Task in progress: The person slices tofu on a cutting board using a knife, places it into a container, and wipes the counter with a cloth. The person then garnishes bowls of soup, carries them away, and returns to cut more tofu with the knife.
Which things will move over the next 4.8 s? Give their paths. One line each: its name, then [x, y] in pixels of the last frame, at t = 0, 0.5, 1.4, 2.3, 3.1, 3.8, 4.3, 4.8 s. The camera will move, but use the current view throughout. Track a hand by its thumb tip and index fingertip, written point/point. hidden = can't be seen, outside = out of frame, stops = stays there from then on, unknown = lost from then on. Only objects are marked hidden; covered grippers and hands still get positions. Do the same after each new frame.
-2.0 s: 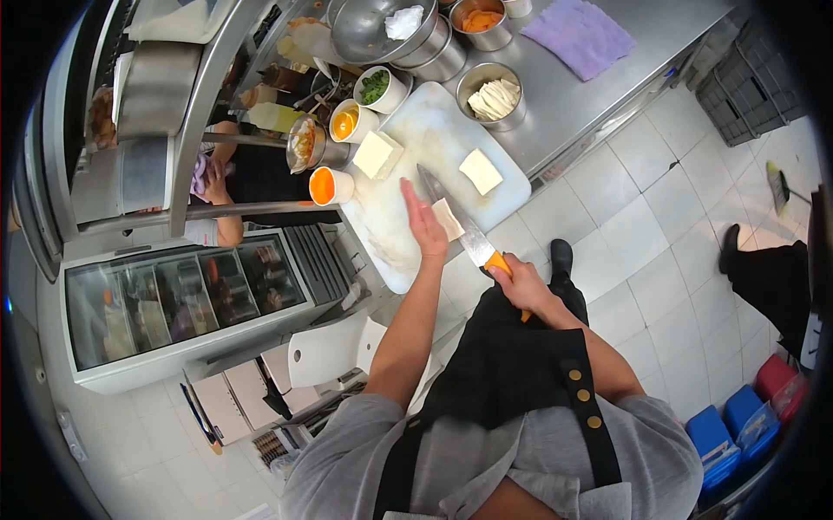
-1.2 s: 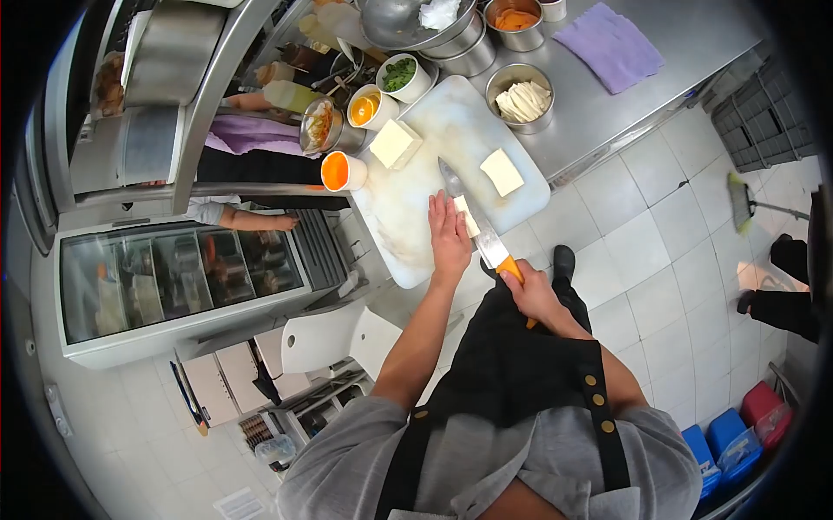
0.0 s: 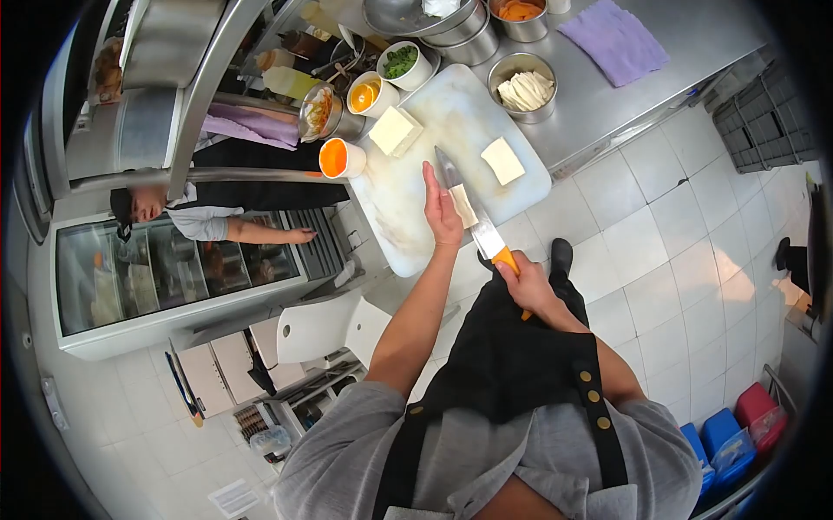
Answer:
chef's knife with orange handle: [482, 231] [479, 235] [477, 236] [476, 236] [474, 236] [490, 223] [529, 202] [551, 198]
thin tofu slice: [462, 207] [461, 207] [461, 208] [462, 208] [459, 208] [470, 196] [507, 178] [509, 164]
left hand: [443, 185]/[427, 162] [442, 186]/[423, 164] [440, 191]/[415, 167] [436, 187]/[407, 165] [422, 194]/[399, 182] [457, 187]/[461, 167] [489, 169]/[489, 161] [496, 149]/[495, 141]
right hand: [500, 261]/[507, 259] [494, 264]/[502, 259] [492, 265]/[502, 259] [492, 264]/[503, 260] [491, 267]/[498, 270] [508, 259]/[520, 247] [542, 239]/[553, 230] [563, 240]/[577, 230]

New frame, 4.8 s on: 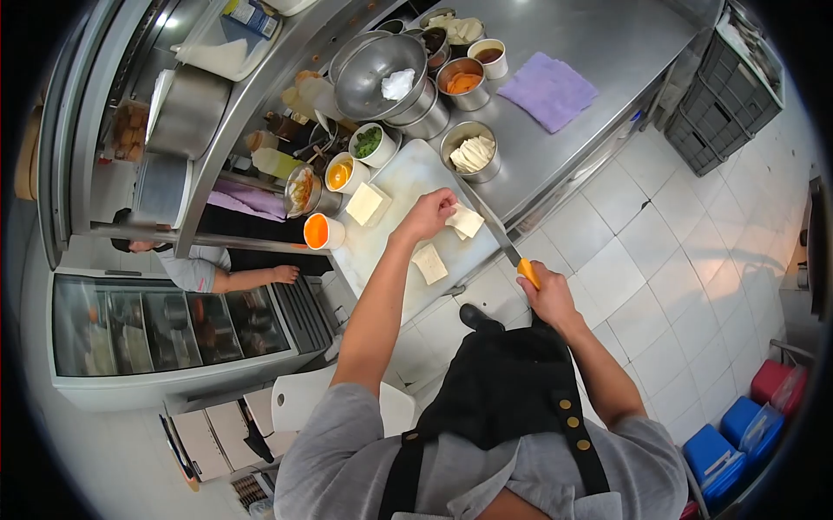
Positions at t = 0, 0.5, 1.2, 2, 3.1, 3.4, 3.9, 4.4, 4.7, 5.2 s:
chef's knife with orange handle: [504, 242] [507, 244] [505, 249] [464, 281] [461, 279] stops
left hand: [452, 209]/[451, 202] [452, 204]/[452, 198] [442, 233]/[419, 215] [436, 264]/[428, 241] [437, 263]/[428, 240] [435, 249]/[421, 227] [441, 246]/[419, 224] [443, 246]/[418, 223] [436, 246]/[414, 223] [430, 243]/[408, 223]
right hand: [520, 276]/[532, 265] [524, 279]/[534, 266] [522, 284]/[525, 256] [482, 306]/[486, 305] stops

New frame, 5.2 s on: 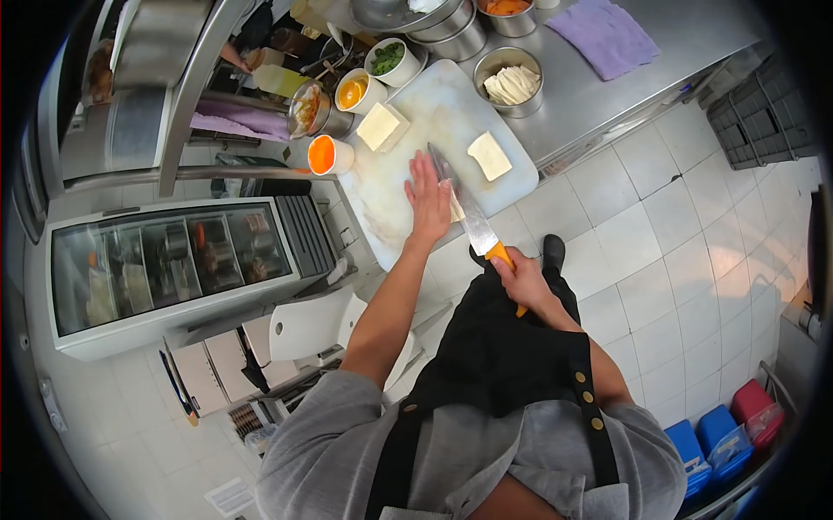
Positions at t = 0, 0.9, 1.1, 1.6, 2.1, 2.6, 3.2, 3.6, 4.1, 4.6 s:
chef's knife with orange handle: [476, 227] [472, 230] [471, 229] [469, 229] [466, 231] [463, 233] [463, 232] [460, 232] stops
left hand: [451, 179]/[427, 152] [446, 175]/[427, 148] [423, 178]/[403, 157] [427, 184]/[405, 160] [429, 185]/[414, 157] [431, 185]/[411, 157] [412, 169]/[387, 147] [413, 168]/[388, 148] [428, 186]/[405, 163] [427, 195]/[423, 170]
right hand: [494, 257]/[500, 256] [489, 257]/[495, 251] [489, 257]/[495, 251] [487, 259]/[493, 255] [484, 259]/[492, 255] [478, 261]/[487, 258] stops

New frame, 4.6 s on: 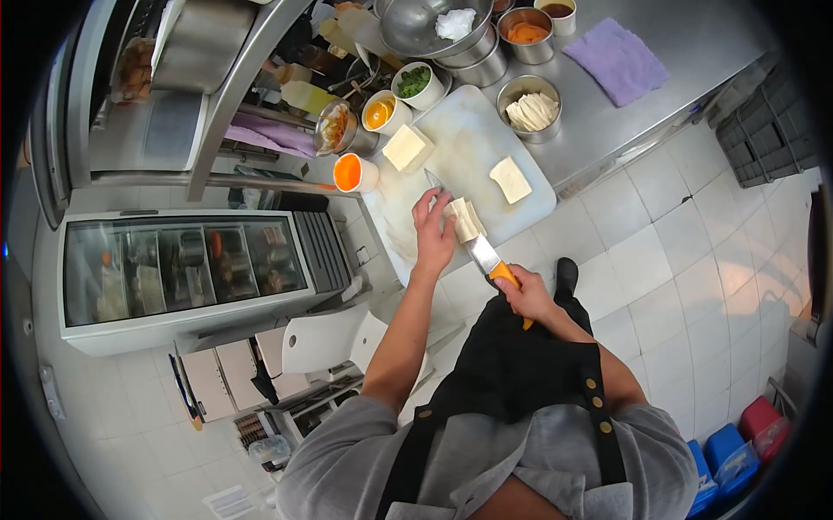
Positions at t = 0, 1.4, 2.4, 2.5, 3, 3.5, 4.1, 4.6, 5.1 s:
chef's knife with orange handle: [478, 247] [554, 215] [553, 216] [556, 218] [563, 231] [568, 226] [562, 228] [558, 221] [558, 220]
thin tofu slice: [465, 220] [512, 187] [511, 178] stops
left hand: [451, 215]/[448, 191] [501, 173]/[507, 164] [495, 176]/[484, 165] [498, 165]/[488, 148] [507, 173]/[503, 164] [506, 168]/[502, 159] [519, 198]/[501, 140] [514, 180]/[492, 141] [500, 158]/[500, 150]
right hand: [498, 278]/[501, 277] [568, 257]/[579, 250] [571, 261]/[581, 241] [574, 263]/[582, 243] [581, 280]/[590, 264] [585, 274]/[594, 254] [576, 274]/[585, 257] [573, 264]/[582, 246] [573, 263]/[581, 243]

